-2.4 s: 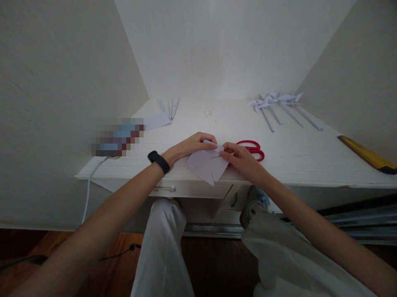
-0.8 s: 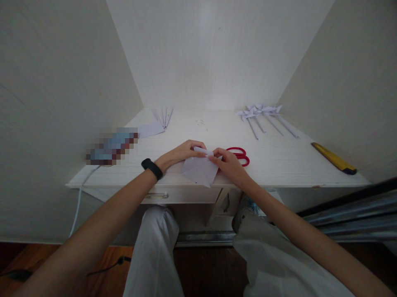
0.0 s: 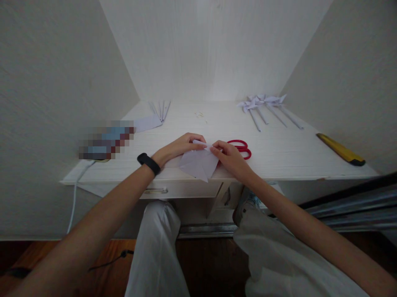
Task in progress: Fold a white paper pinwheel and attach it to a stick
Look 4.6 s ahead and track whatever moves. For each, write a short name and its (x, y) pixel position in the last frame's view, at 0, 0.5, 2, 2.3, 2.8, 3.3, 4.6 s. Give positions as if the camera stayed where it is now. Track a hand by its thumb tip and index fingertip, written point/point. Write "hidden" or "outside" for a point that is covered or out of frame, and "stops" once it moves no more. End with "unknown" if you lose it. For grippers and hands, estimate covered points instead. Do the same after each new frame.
white paper pinwheel sheet: (200, 162) (200, 161) (204, 151) stops
left hand: (207, 148)/(204, 149) (207, 148)/(204, 149) (206, 146)/(207, 146) (206, 146)/(206, 145) (202, 142)/(199, 143) (204, 145)/(202, 147) (205, 148)/(204, 151)
right hand: (210, 148)/(211, 154) (211, 148)/(212, 154) (225, 133)/(213, 148) (213, 150)/(211, 149) (214, 151)/(213, 152) (213, 151)/(210, 150) (208, 156)/(211, 149)

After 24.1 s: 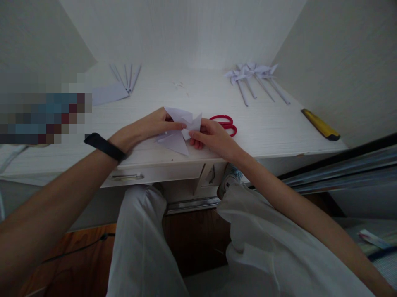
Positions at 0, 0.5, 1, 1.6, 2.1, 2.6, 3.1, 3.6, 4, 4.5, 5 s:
right hand: (188, 134)/(188, 134) (188, 133)/(188, 133) (189, 130)/(192, 133) (188, 129)/(193, 133) (189, 128)/(192, 132) (190, 129)/(194, 133) (192, 119)/(197, 129) (190, 110)/(195, 126) (192, 109)/(193, 124) (184, 114)/(190, 126) (178, 117)/(185, 127)

